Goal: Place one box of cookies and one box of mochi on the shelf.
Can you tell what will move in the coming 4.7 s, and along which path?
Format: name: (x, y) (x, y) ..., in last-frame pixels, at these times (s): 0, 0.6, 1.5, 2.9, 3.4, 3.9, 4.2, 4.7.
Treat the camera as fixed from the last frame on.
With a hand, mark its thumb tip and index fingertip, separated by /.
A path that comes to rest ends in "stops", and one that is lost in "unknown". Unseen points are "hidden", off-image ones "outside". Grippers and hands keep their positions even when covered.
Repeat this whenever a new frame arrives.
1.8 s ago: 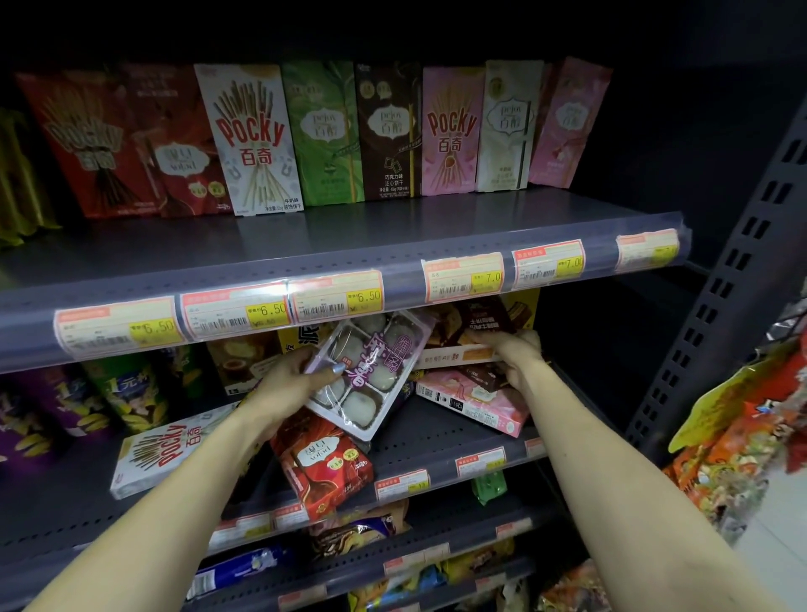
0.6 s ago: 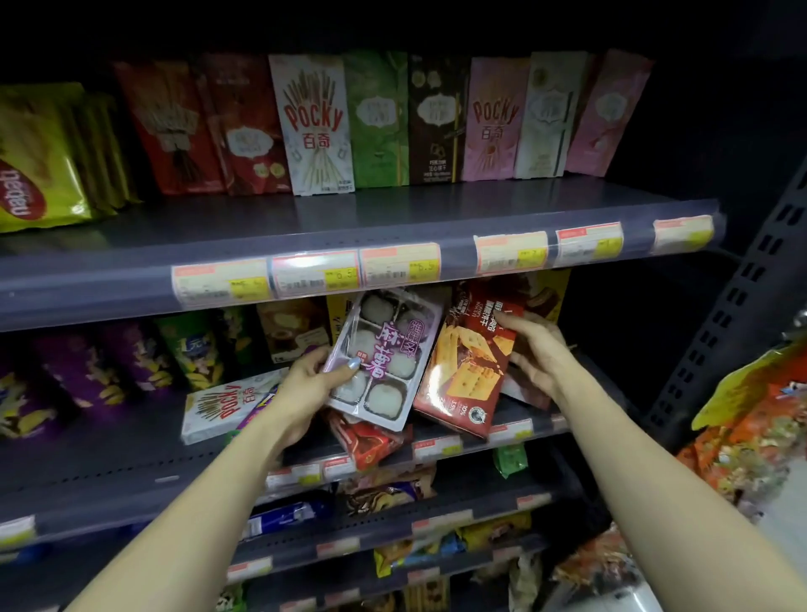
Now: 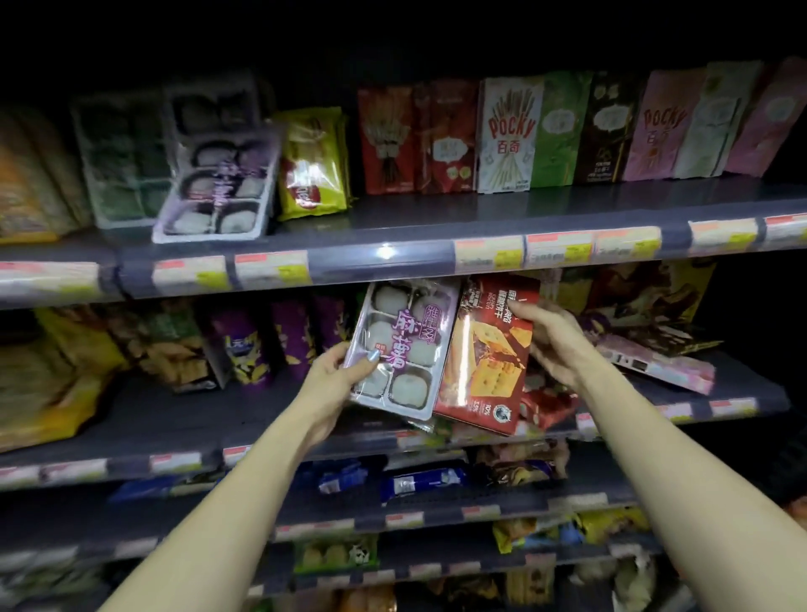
purple mochi tray: (402, 344) (178, 390) outside outside outside outside outside outside
red-brown cookie box: (487, 353) (278, 377) (136, 390) (118, 365) (120, 361) (137, 356) (140, 354) (125, 350)
left hand: (379, 360)/(380, 349) (148, 416)/(157, 405) outside outside outside outside outside outside
right hand: (506, 307)/(507, 299) (284, 333)/(297, 321) (130, 354)/(176, 326) (109, 397)/(152, 363) (117, 370)/(160, 363) (126, 391)/(172, 374) (138, 378)/(175, 382) (99, 381)/(121, 364)

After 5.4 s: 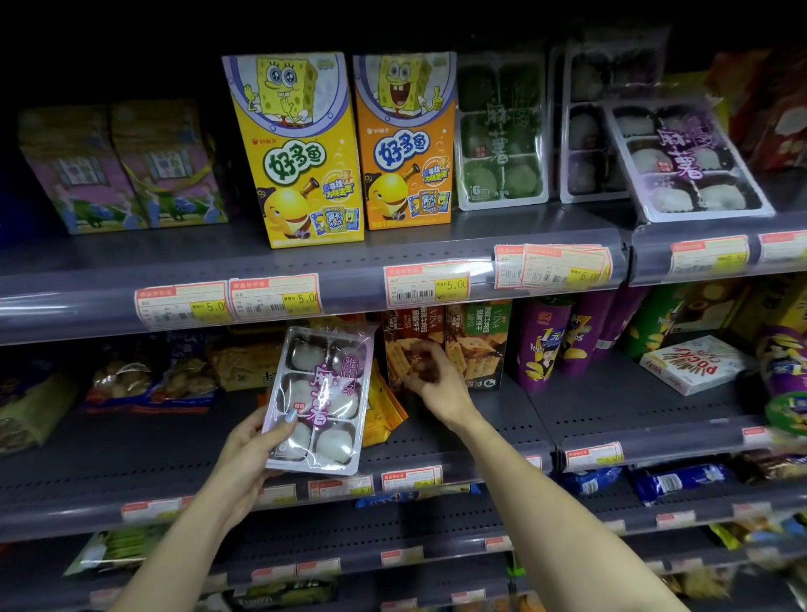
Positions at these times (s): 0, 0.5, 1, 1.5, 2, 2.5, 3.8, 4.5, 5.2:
purple mochi tray: (319, 399) (323, 399) (352, 399) (471, 395) (641, 427) (723, 275) (655, 162) (610, 152) (607, 145)
purple mochi tray: (685, 160) (685, 160) (685, 160) (685, 160) (685, 160) (685, 160) (673, 221) hidden hidden
left hand: (299, 422)/(299, 404) (302, 423)/(303, 402) (321, 429)/(328, 407) (443, 418)/(448, 402) (620, 271)/(589, 223) (642, 206)/(608, 189) (664, 161)/(608, 147) (633, 154)/(578, 111) (587, 179)/(567, 193)
right hand: (404, 379)/(410, 349) (405, 383)/(410, 350) (399, 382)/(379, 385) (507, 399)/(493, 371) (725, 424)/(671, 396) outside/(805, 242) (722, 104)/(718, 101) (662, 111)/(679, 85) (640, 133)/(644, 69)

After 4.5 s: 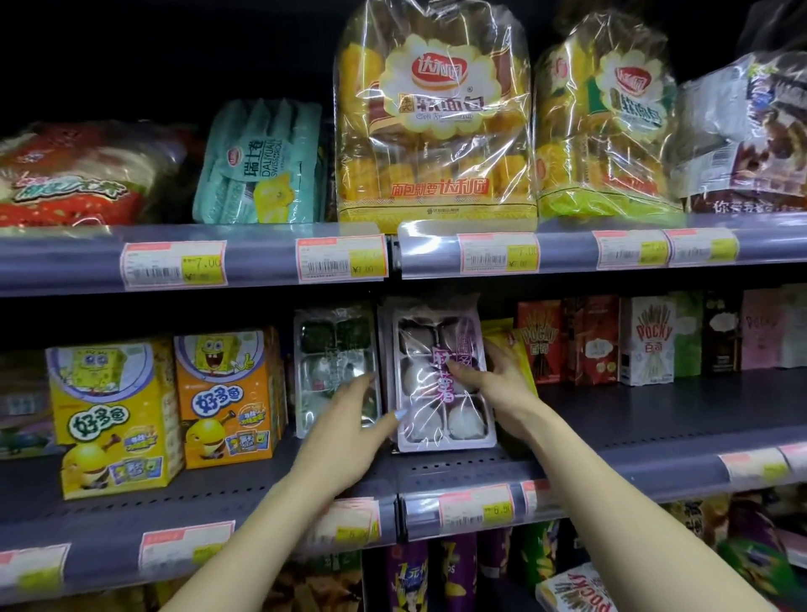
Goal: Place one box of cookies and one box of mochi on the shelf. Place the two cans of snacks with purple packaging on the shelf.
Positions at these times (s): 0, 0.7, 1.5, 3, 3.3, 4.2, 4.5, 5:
purple mochi tray: (443, 379) (434, 375) (433, 369) stops
purple snack can with green lid: outside outside outside outside outside (707, 576) (711, 568) (705, 566)
purple snack can with green lid: (757, 549) (757, 549) (757, 549) (757, 549) (757, 549) (751, 543) (751, 543) (760, 524)
left hand: (407, 405)/(377, 363) (366, 429)/(360, 437) (368, 432)/(361, 440) outside outside/(656, 606) outside/(678, 540) (737, 599)/(692, 522) (749, 587)/(688, 512)
right hand: (448, 361)/(474, 335) (438, 375)/(433, 329) (408, 397)/(436, 330) outside/(624, 596) outside (771, 567)/(771, 543) (772, 557)/(769, 551) (791, 518)/(795, 512)

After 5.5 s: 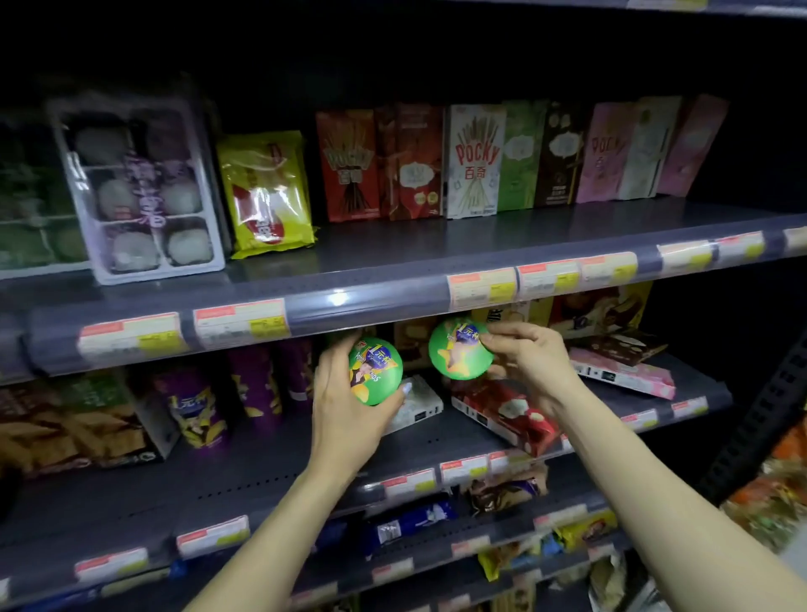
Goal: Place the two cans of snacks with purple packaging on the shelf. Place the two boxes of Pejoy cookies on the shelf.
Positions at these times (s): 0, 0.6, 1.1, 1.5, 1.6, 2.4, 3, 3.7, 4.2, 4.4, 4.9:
purple snack can with green lid: (373, 375) (194, 417) (186, 425) (201, 425) (191, 426) (169, 436) (174, 433) (171, 440) stops
purple snack can with green lid: (462, 350) (269, 406) (262, 418) (271, 418) (262, 420) (242, 420) stops
left hand: (407, 389)/(364, 333) (245, 412)/(196, 362) (228, 436)/(154, 372) (231, 456)/(199, 415) (225, 452)/(194, 422) (200, 464)/(170, 437) (200, 465)/(164, 431) (263, 473)/(226, 441) (410, 428)/(382, 387) (413, 419)/(380, 378) (412, 425)/(381, 387)
right hand: (479, 337)/(481, 330) (293, 363)/(295, 353) (289, 366)/(285, 376) (260, 439)/(282, 391) (240, 441)/(271, 396) (220, 443)/(259, 397) (223, 444)/(262, 399) (331, 444)/(348, 412) (479, 413)/(484, 387) (489, 426)/(511, 383) (492, 434)/(520, 386)

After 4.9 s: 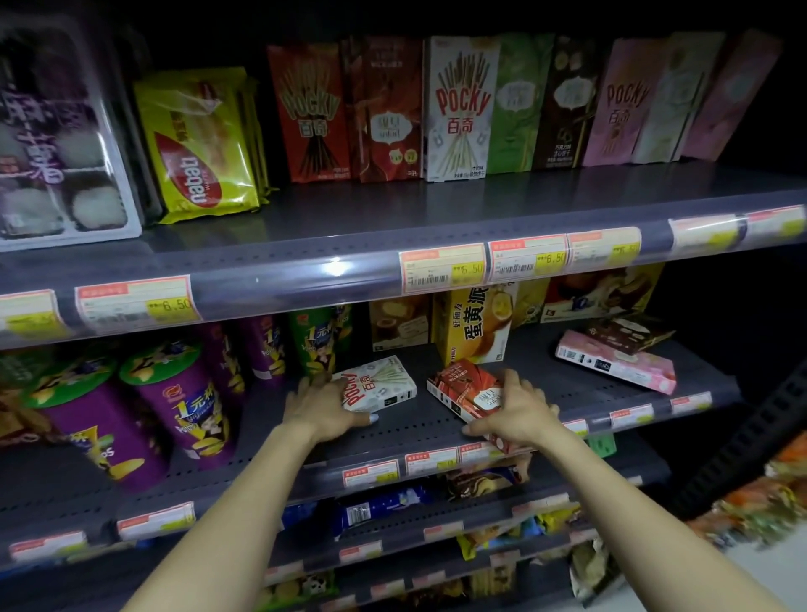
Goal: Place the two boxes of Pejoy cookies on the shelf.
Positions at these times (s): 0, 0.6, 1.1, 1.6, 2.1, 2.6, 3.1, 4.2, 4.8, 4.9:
white Pocky box: (373, 386) (372, 397) (364, 398) (365, 398) (359, 384) (383, 387) (377, 386) (419, 247) (342, 108) (341, 123)
red Pejoy box: (477, 399) (477, 405) (480, 409) (487, 407) (485, 387) (454, 373) (458, 369) (590, 261) (474, 104) (458, 117)
left hand: (378, 412)/(350, 369) (368, 437)/(335, 373) (373, 427)/(313, 370) (363, 423)/(317, 381) (337, 367)/(325, 347) (386, 391)/(376, 363) (378, 414)/(370, 379) (421, 295)/(416, 234) (354, 118)/(321, 95) (353, 135)/(323, 109)
right hand: (463, 426)/(501, 373) (468, 441)/(505, 373) (472, 421)/(522, 384) (489, 419)/(537, 395) (517, 373)/(527, 361) (453, 386)/(458, 350) (478, 365)/(472, 352) (630, 223)/(576, 206) (502, 93)/(489, 92) (483, 105)/(475, 98)

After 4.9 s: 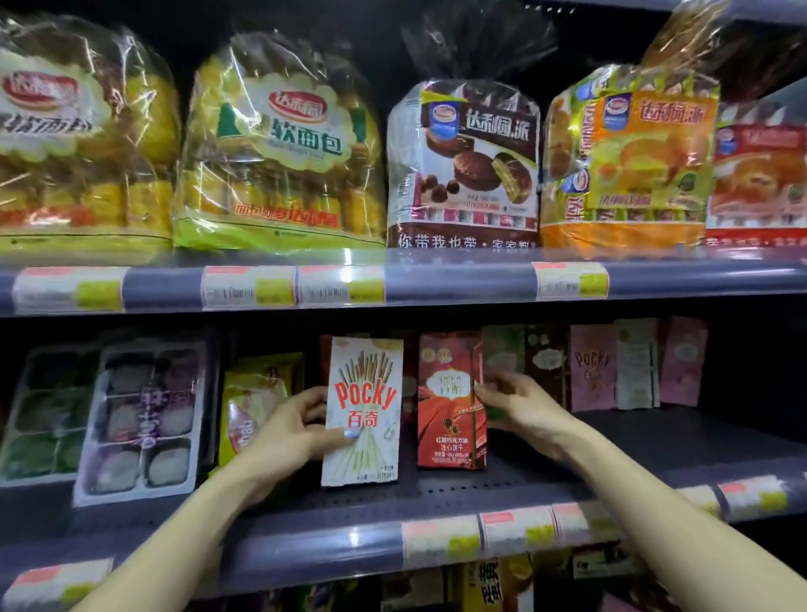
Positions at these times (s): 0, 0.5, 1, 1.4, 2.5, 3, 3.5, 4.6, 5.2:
white Pocky box: (363, 410) (343, 409) (336, 410) (337, 410) (392, 408) (475, 389) (469, 385) stops
red Pejoy box: (451, 400) (426, 388) (407, 384) stops
left hand: (368, 438)/(352, 395) (340, 434)/(332, 400) (337, 429)/(327, 401) (338, 429)/(327, 400) (391, 432)/(380, 400) (434, 454)/(427, 432) (427, 456)/(422, 446) stops
right hand: (471, 387)/(466, 379) (443, 379)/(442, 369) (422, 376)/(422, 369) (423, 373)/(436, 376) (437, 402)/(426, 384) (490, 405)/(487, 385) (483, 396)/(485, 378) (477, 390)/(481, 377) (479, 389)/(493, 381)

